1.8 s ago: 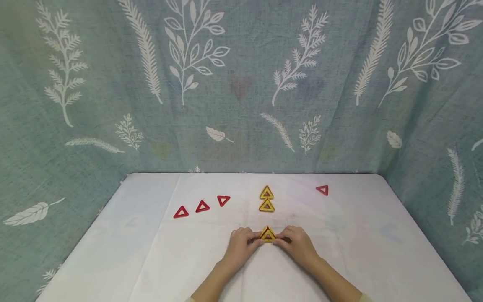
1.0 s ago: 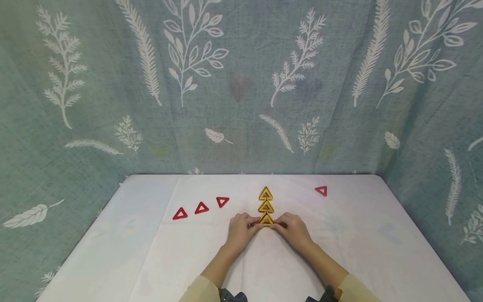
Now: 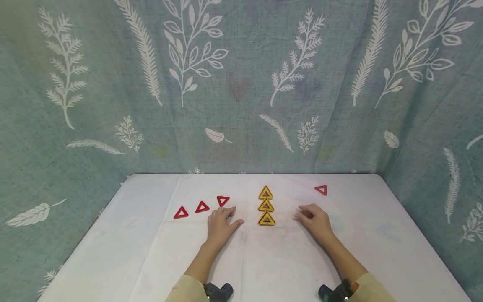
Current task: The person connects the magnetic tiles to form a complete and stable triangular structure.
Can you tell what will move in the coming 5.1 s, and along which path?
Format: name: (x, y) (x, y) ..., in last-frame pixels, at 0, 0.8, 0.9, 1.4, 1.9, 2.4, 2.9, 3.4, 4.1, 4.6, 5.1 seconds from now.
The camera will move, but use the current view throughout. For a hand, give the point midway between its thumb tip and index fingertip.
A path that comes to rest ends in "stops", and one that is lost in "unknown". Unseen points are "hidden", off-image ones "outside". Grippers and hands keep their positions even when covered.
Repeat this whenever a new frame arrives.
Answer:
red triangular magnetic tile: (223, 200) (223, 200) (223, 200) (228, 206) (227, 207) (229, 211) (233, 216) (236, 223) (241, 234) (244, 238) (245, 242)
red triangular magnetic tile: (321, 190) (321, 190) (321, 190) (322, 189) (321, 193) (318, 200) (316, 207) (312, 215) (307, 226) (301, 236) (293, 246)
left hand: (231, 213) (215, 201) (215, 202) (217, 205) (219, 206) (220, 210) (223, 216) (226, 222) (232, 231) (235, 236) (237, 241)
right hand: (287, 211) (314, 196) (315, 195) (314, 189) (313, 192) (309, 199) (307, 206) (303, 214) (298, 225) (291, 235) (284, 244)

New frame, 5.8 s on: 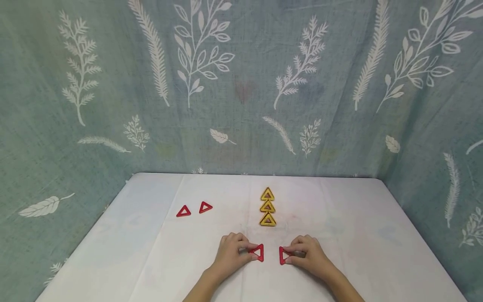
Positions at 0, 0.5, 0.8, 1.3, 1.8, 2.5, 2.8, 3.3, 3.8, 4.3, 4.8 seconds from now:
red triangular magnetic tile: (205, 207) (205, 207) (205, 207) (205, 207) (205, 207) (205, 207) (205, 207) (205, 207) (207, 207) (213, 213) (220, 220)
left hand: (248, 250) (254, 251) (255, 251) (256, 251) (253, 251) (226, 240) (212, 231) (198, 215) (198, 207) (205, 212) (212, 221)

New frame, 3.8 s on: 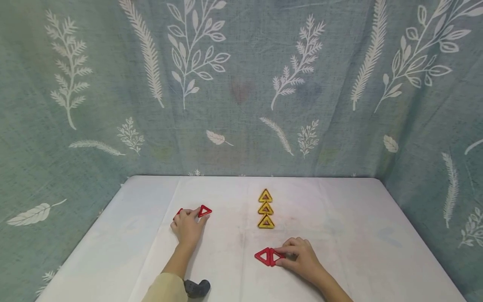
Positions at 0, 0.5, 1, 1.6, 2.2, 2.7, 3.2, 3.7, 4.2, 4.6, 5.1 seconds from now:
red triangular magnetic tile: (205, 211) (210, 217) (218, 224) (230, 233) (239, 238) (248, 242) (257, 246) stops
left hand: (195, 211) (202, 216) (209, 224) (220, 231) (229, 238) (239, 241) (247, 244) (249, 244) (242, 236) (227, 232) (206, 233)

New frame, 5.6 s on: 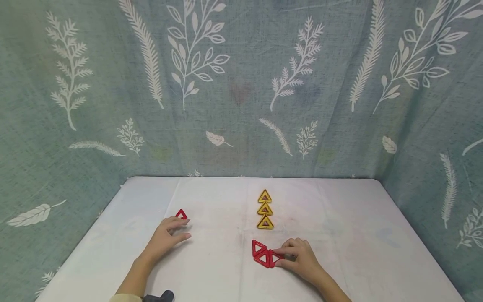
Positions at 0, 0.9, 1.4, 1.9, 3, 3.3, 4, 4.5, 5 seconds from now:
red triangular magnetic tile: (258, 247) (258, 247) (258, 247) (258, 247) (262, 246) (264, 246) (267, 243) stops
red triangular magnetic tile: (180, 216) (181, 217) (184, 221) (191, 228) (212, 243) (216, 247) (240, 257) (254, 260) (259, 260)
left hand: (182, 227) (174, 215) (175, 220) (184, 227) (205, 243) (210, 246) (235, 255) (248, 260) (252, 263)

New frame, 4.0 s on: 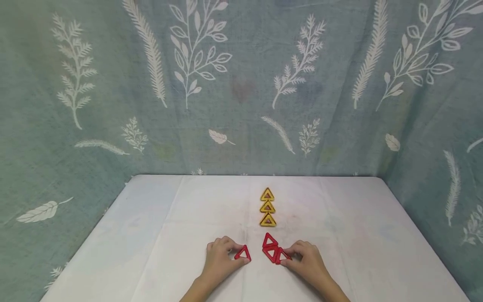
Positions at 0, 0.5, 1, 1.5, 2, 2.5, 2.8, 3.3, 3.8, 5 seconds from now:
red triangular magnetic tile: (282, 257) (282, 256) (281, 256) (281, 256) (281, 257) (282, 254) (281, 252) (282, 250) (280, 249) (277, 247)
red triangular magnetic tile: (243, 254) (257, 257) (262, 257) (262, 263) (263, 265) (266, 267) (267, 267) (269, 266) stops
left hand: (238, 253) (251, 257) (254, 260) (252, 247) stops

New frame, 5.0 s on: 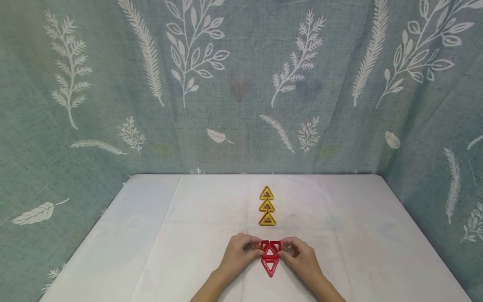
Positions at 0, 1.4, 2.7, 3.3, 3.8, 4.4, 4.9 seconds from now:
red triangular magnetic tile: (269, 251) (269, 253) (267, 251) (268, 252) (269, 252) (270, 249) (268, 240)
red triangular magnetic tile: (276, 247) (274, 251) (273, 254) (273, 253) (272, 253) (270, 248) (268, 239)
red triangular magnetic tile: (264, 246) (267, 248) (270, 246) (270, 247) (271, 247) (273, 245) (271, 237)
red triangular magnetic tile: (270, 266) (265, 263) (259, 251) (261, 249) (267, 249) (267, 246) (265, 237)
left hand: (254, 246) (258, 260) (248, 251) (250, 248) (255, 252) (254, 250) (252, 241)

